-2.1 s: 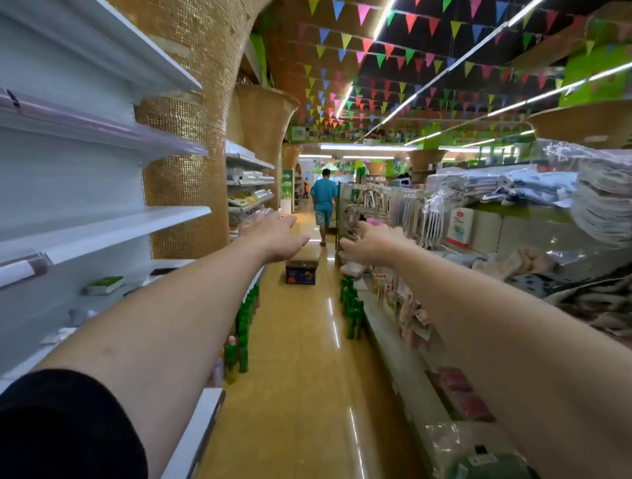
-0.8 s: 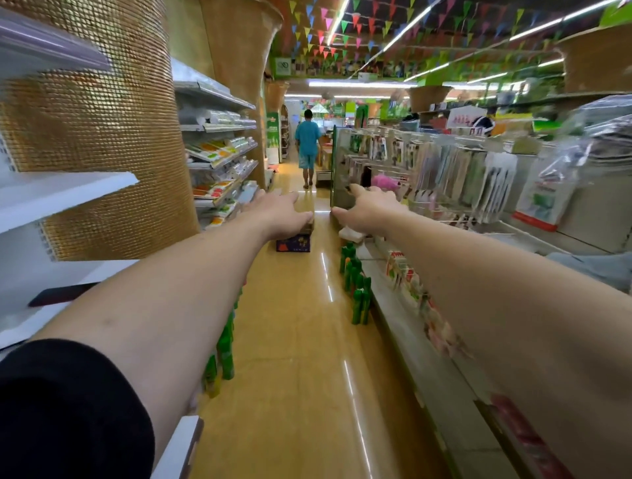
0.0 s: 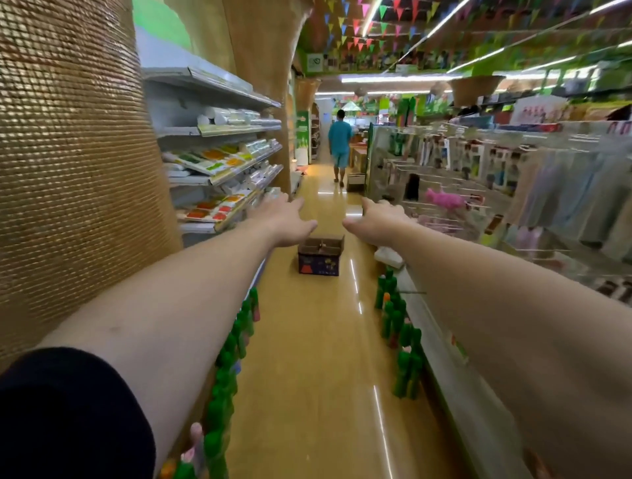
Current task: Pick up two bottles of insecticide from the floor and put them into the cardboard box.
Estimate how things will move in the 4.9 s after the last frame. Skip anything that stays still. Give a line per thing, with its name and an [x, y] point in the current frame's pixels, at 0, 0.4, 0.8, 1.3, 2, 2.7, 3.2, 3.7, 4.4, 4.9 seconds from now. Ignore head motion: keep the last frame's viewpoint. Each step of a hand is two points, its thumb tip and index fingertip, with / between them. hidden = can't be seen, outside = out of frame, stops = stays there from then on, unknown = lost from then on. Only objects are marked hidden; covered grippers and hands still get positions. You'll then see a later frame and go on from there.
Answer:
left hand: [318, 217]/[301, 194] [306, 191]/[296, 179] [311, 168]/[304, 160] [315, 164]/[308, 158] [314, 159]/[310, 154] [357, 166]/[358, 162] [398, 165]/[405, 160] [401, 177]/[410, 172] [379, 227]/[386, 227] [378, 271]/[384, 266]
right hand: [340, 221]/[363, 200] [325, 192]/[341, 179] [320, 169]/[334, 161] [325, 163]/[334, 157] [320, 158]/[327, 154] [364, 168]/[373, 166] [400, 169]/[411, 167] [401, 181]/[413, 180] [382, 233]/[389, 237] [379, 280]/[391, 284]

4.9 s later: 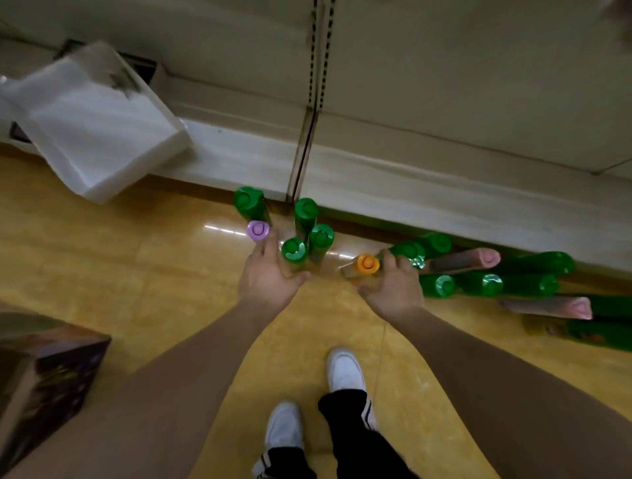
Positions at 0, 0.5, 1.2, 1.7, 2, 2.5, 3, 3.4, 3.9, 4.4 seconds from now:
green insecticide can with pink label: [294, 254] [294, 254] [257, 265] hidden hidden hidden hidden hidden hidden outside
white insecticide can with orange cap: [360, 267] [355, 266] [351, 279] hidden hidden hidden hidden hidden outside outside
left hand: [308, 271]/[272, 226] [316, 264]/[283, 226] [274, 270]/[241, 237] unknown
right hand: [358, 285]/[383, 248] [347, 276]/[361, 249] [347, 291]/[355, 249] unknown

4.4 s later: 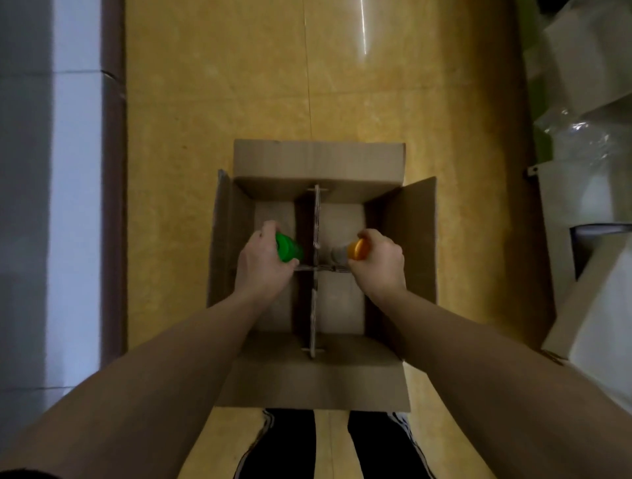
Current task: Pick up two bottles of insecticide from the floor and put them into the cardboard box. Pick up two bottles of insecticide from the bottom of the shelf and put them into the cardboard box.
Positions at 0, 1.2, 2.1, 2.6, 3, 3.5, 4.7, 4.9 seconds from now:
green insecticide can with pink label: [287, 249] [305, 253] stops
white insecticide can with orange cap: [351, 252] [326, 256] stops
left hand: [297, 260]/[280, 229] [313, 265]/[302, 238] [318, 50]/outside unknown
right hand: [349, 262]/[360, 231] [322, 267]/[331, 236] [418, 65]/outside unknown

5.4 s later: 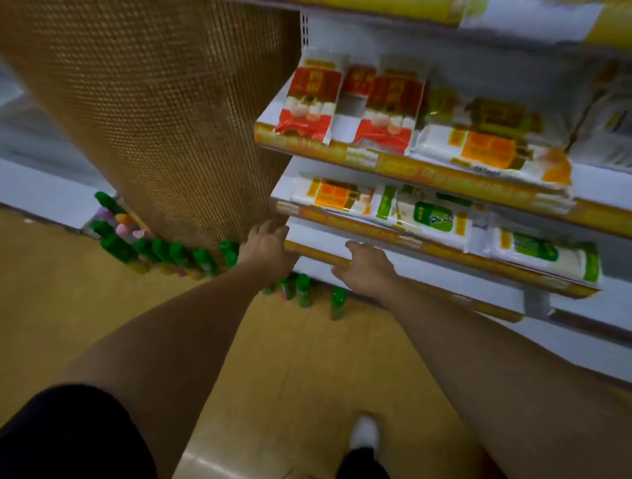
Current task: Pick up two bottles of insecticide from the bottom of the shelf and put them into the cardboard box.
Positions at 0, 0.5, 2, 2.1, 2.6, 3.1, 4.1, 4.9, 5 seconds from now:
all-green insecticide can: [303, 290] [303, 290] [311, 289] [317, 290] [386, 298] outside hidden outside outside
green insecticide can with pink label: [338, 303] [338, 303] [338, 309] [342, 311] [412, 331] outside hidden outside outside
left hand: [300, 250]/[287, 225] [300, 291]/[289, 272] [311, 295]/[309, 279] [316, 295]/[316, 279] [389, 305]/[398, 282] outside unknown
right hand: [329, 267]/[347, 243] [322, 301]/[334, 287] [340, 309]/[344, 298] [345, 310]/[349, 298] [415, 333]/[434, 317] outside unknown

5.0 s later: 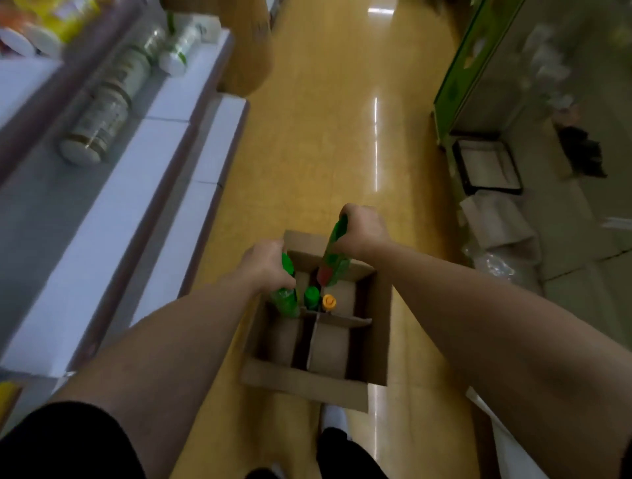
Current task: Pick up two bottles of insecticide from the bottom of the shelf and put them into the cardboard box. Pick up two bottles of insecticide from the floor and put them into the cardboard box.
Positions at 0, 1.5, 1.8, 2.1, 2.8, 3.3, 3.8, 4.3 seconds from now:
all-green insecticide can: [285, 287] [306, 322] [308, 317] stops
green insecticide can with pink label: [334, 257] [292, 288] [291, 293] [292, 292] stops
left hand: [298, 284]/[284, 259] [307, 327]/[305, 308] [309, 322]/[306, 304] [311, 323]/[307, 306] [318, 325]/[307, 305] [323, 314]/[308, 295] [342, 253]/[328, 231] [459, 57]/outside
right hand: [332, 249]/[342, 222] [298, 292]/[291, 278] [298, 295]/[291, 285] [293, 296]/[290, 281] [314, 280]/[317, 281] [329, 284]/[334, 280] [361, 251]/[371, 242] [475, 84]/[516, 38]

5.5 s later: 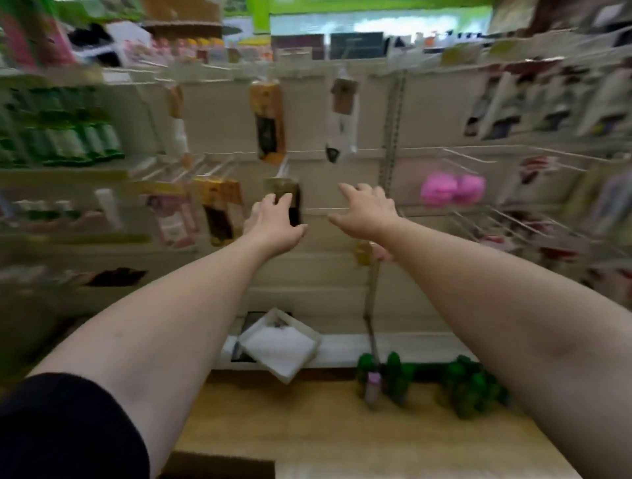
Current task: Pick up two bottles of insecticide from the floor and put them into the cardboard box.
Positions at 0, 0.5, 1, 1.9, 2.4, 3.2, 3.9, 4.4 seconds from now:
white insecticide can with purple cap: [372, 389] [372, 389] [372, 389] [372, 389] [373, 382] [370, 377] [273, 304] [55, 391]
green insecticide can with blue label: [403, 383] [403, 383] [403, 383] [403, 383] [403, 380] [403, 368] [324, 278] [168, 290]
left hand: [307, 222]/[285, 191] [446, 242]/[424, 215] [417, 279]/[399, 261] [387, 374]/[373, 358] [385, 388]/[376, 369] [374, 369]/[372, 361] [286, 282]/[277, 272] [66, 323]/[28, 315]
right hand: [328, 213]/[341, 186] [471, 239]/[483, 220] [438, 289]/[445, 276] [408, 367]/[415, 355] [397, 378]/[405, 362] [399, 347]/[411, 345] [316, 261]/[323, 242] [127, 256]/[141, 217]

